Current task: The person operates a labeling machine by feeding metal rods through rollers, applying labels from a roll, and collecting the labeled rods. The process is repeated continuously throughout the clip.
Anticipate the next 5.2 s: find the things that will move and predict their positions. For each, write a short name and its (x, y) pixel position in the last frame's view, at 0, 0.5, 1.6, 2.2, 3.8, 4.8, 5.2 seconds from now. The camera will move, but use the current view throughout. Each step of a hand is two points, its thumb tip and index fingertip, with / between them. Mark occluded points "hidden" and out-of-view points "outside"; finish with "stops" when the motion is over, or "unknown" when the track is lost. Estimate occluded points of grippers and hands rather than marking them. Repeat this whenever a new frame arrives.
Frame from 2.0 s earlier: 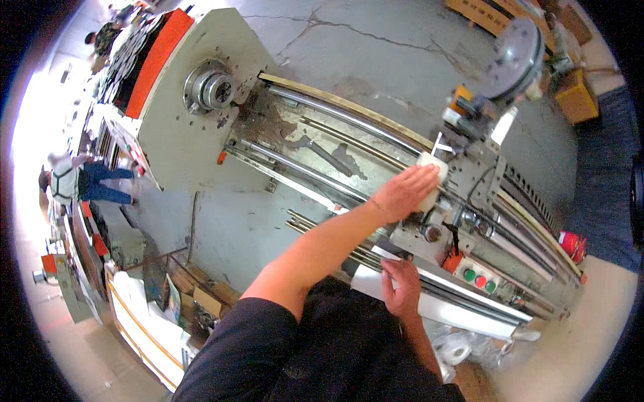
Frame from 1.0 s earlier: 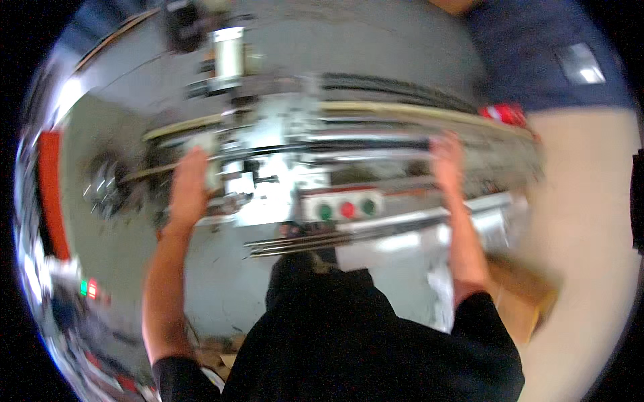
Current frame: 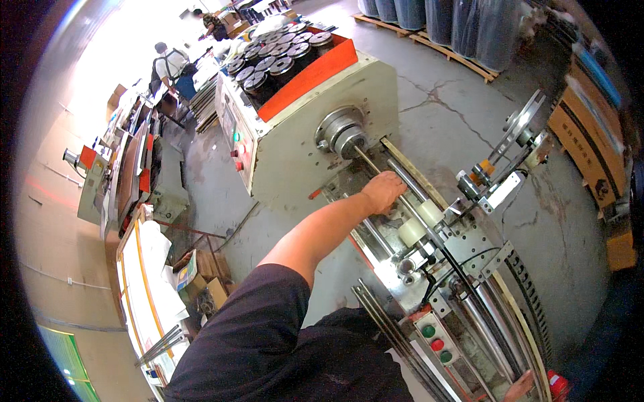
long dark metal rod: (443, 250) (439, 247) (442, 250) (444, 249) (429, 228) (424, 229) (434, 234)
left hand: (391, 203)/(401, 190) (384, 197)/(395, 188) (399, 218)/(413, 207) (374, 185)/(385, 175) (373, 187)/(374, 175) (366, 178)/(369, 168) (362, 176)/(367, 164)
right hand: (527, 370)/(532, 371) (525, 366)/(531, 369) (507, 353)/(520, 347) (491, 330)/(505, 321) (464, 290)/(482, 285) unknown

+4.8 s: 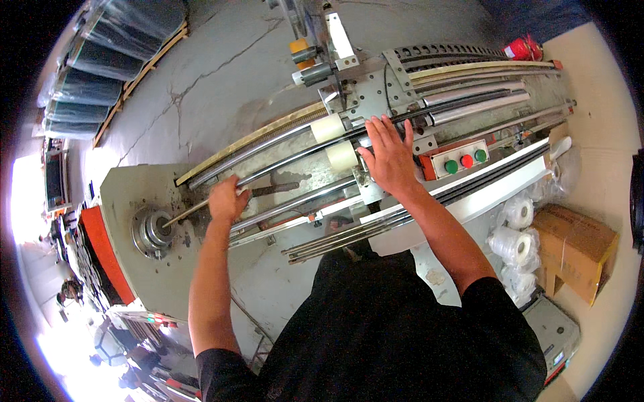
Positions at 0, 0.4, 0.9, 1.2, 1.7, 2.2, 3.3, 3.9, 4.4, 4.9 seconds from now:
long dark metal rod: (327, 145) (339, 137) (345, 134) (339, 134) (323, 141) (323, 142) (314, 148) (304, 154) (299, 155) (293, 156)
left hand: (247, 192)/(237, 185) (244, 195)/(232, 184) (315, 168)/(309, 146) (262, 182)/(256, 166) (202, 209)/(192, 200) (259, 186)/(248, 174) (214, 208)/(205, 201) (295, 175)/(285, 158) (293, 174)/(283, 156) (223, 204)/(215, 195)

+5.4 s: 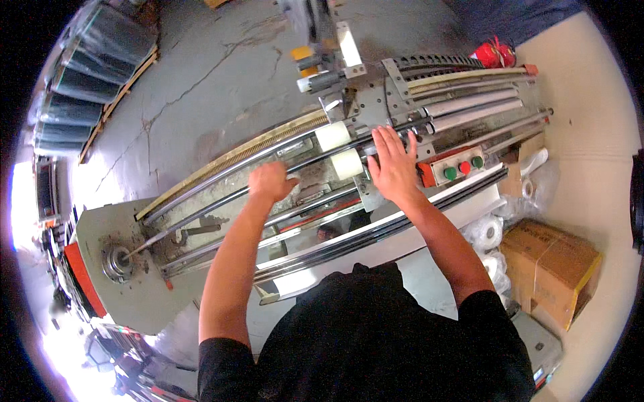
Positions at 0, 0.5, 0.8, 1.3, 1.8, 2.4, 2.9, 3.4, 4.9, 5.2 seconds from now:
long dark metal rod: (288, 171) (249, 190) (259, 184) (273, 176) (284, 172) (266, 185) (256, 192) (251, 195) (250, 187) (253, 183)
left hand: (298, 182)/(284, 174) (293, 184)/(287, 169) (217, 214)/(211, 205) (207, 222)/(198, 214) (306, 178)/(296, 162) (244, 207)/(237, 192) (210, 223)/(201, 218) (265, 199)/(257, 189) (321, 174)/(312, 153) (318, 172)/(310, 148)
right hand: (372, 158)/(377, 131) (381, 157)/(384, 131) (380, 154)/(383, 130) (373, 158)/(380, 131) (369, 162)/(374, 134) (373, 164)/(378, 137) (328, 110)/(334, 116) (321, 125)/(330, 124) (390, 210)/(388, 210) (391, 189)/(381, 173)

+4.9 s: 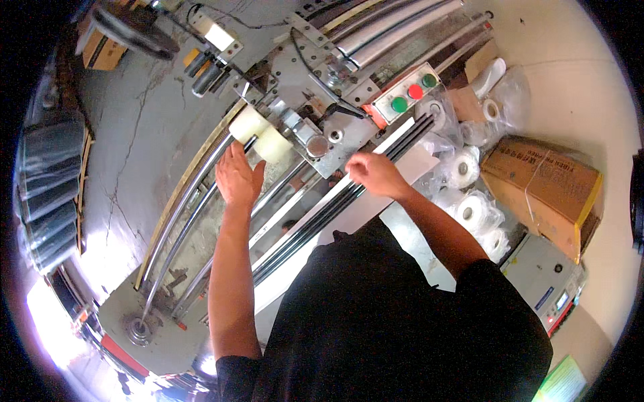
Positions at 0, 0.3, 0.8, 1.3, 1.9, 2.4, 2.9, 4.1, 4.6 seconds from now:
long dark metal rod: (196, 211) (195, 207) (185, 223) (175, 218) (176, 242) (181, 234) (188, 232) (194, 225) (185, 225)
small white adhesive label: hidden hidden hidden (344, 154) (262, 153) (260, 159) (273, 160) (280, 174) hidden
left hand: (260, 163)/(240, 147) (257, 162)/(236, 143) (245, 155)/(219, 130) (249, 136)/(234, 118) (249, 144)/(246, 137) (254, 149)/(259, 151) (251, 152)/(248, 156) (259, 154)/(261, 156) (245, 161)/(236, 152)
right hand: (349, 169)/(348, 170) (347, 143)/(327, 131) (337, 139)/(325, 130) (346, 166)/(353, 151) (263, 162)/(273, 145) (264, 165)/(271, 155) (277, 141)/(276, 150) (269, 161)/(271, 168) (323, 222)/(311, 212)

